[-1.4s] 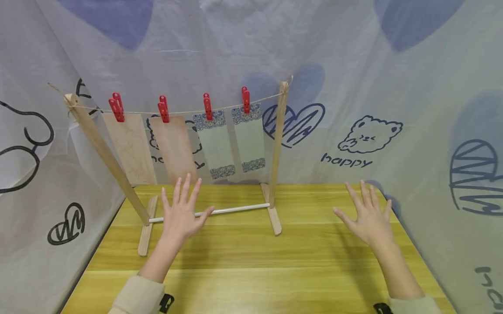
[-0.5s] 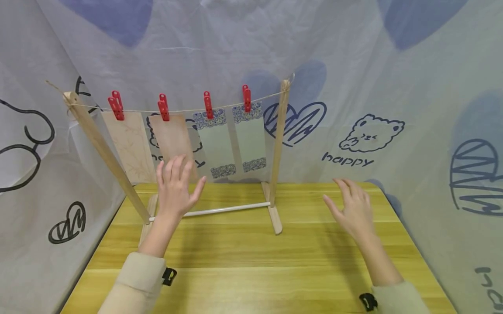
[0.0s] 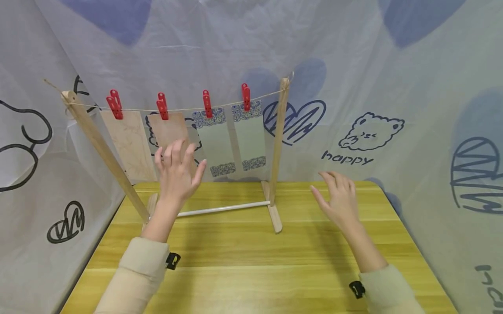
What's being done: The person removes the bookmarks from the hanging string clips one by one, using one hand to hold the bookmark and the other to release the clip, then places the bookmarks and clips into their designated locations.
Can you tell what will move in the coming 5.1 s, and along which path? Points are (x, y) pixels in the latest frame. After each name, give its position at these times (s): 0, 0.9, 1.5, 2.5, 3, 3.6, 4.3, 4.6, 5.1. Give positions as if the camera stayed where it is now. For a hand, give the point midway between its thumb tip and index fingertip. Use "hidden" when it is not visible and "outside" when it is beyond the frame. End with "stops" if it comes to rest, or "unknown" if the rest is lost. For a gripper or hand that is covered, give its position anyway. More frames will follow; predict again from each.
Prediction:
left hand: (201, 154) (210, 132) (218, 116) (236, 95) (243, 88) stops
right hand: (311, 179) (290, 169) (281, 163) (268, 153) (266, 148) (263, 145) (259, 145) stops

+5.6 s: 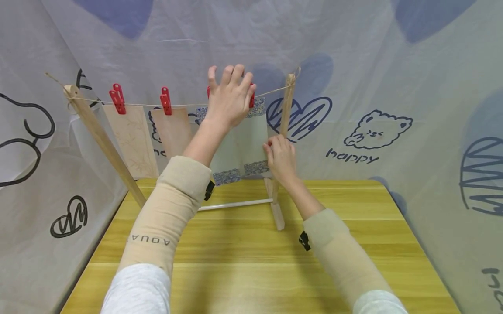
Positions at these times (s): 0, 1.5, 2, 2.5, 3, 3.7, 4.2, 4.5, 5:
pale green bookmark with blue patterned ends: (252, 138) (258, 138) (259, 139) (260, 141) (263, 141) (271, 146) (280, 151) (286, 154) (294, 159)
red clothespin: (251, 98) (252, 99) (252, 96) (251, 93) (251, 91) (254, 93) (256, 105) (254, 117) (251, 131)
left hand: (250, 85) (251, 86) (251, 82) (251, 80) (250, 79) (253, 81) (257, 96) (254, 108) (251, 123)
right hand: (264, 145) (269, 144) (270, 145) (272, 145) (274, 146) (283, 152) (290, 157) (295, 160) (302, 166)

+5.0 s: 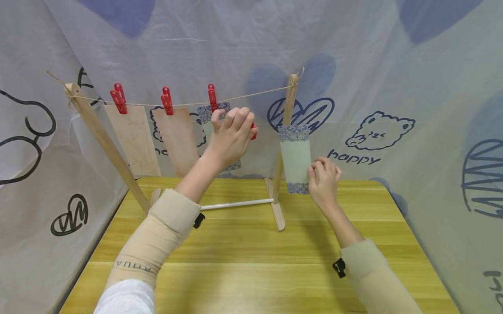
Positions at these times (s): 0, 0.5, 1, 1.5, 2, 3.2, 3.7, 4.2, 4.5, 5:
pale green bookmark with blue patterned ends: (296, 160) (300, 165) (306, 171) (309, 178) (312, 186) (316, 203) (318, 210) (319, 218) (319, 222) (319, 227)
red clothespin: (254, 132) (251, 144) (249, 155) (246, 170) (242, 188) (241, 216) (242, 224) hidden hidden hidden
left hand: (253, 124) (251, 138) (249, 152) (247, 167) (245, 183) (244, 206) (243, 213) (243, 220) (244, 223) (247, 227)
right hand: (304, 167) (309, 172) (313, 177) (316, 184) (319, 191) (322, 207) (323, 214) (323, 220) (324, 223) (324, 226)

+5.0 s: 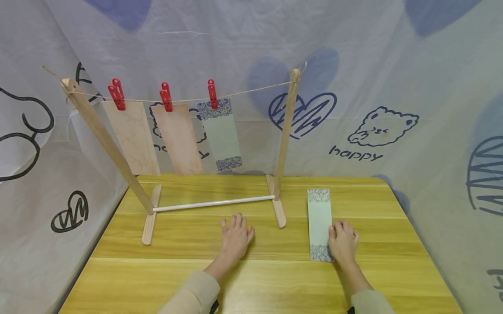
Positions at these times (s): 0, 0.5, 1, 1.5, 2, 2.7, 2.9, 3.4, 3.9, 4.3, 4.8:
pale green bookmark with blue patterned ends: (320, 224) (319, 228) (317, 230) (317, 231) (317, 230) (315, 230) (315, 231) (314, 232) stops

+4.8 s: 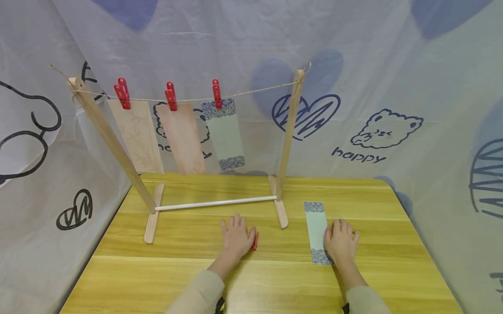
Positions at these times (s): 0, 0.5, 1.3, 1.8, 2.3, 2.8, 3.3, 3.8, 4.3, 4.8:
left hand: (248, 222) (244, 213) (233, 193) (227, 178) (225, 166) (220, 151) (213, 133) (210, 119) (209, 104) (209, 93)
right hand: (325, 221) (321, 213) (309, 196) (303, 186) (295, 174) (288, 164) (283, 157) (276, 151) (266, 146) (259, 145)

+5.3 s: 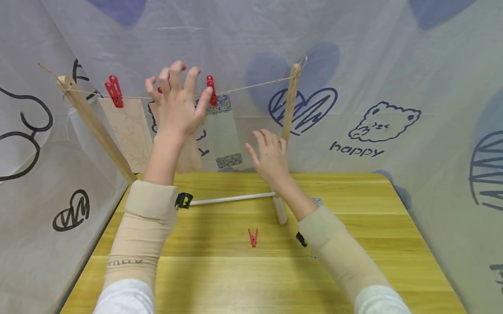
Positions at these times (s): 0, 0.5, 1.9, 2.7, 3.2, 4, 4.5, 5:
left hand: (205, 83) (211, 81) (210, 81) (212, 82) (212, 82) (212, 78) (208, 74) (207, 70)
right hand: (248, 139) (243, 138) (231, 136) (232, 140) (232, 141) (233, 140) (235, 141) (237, 142)

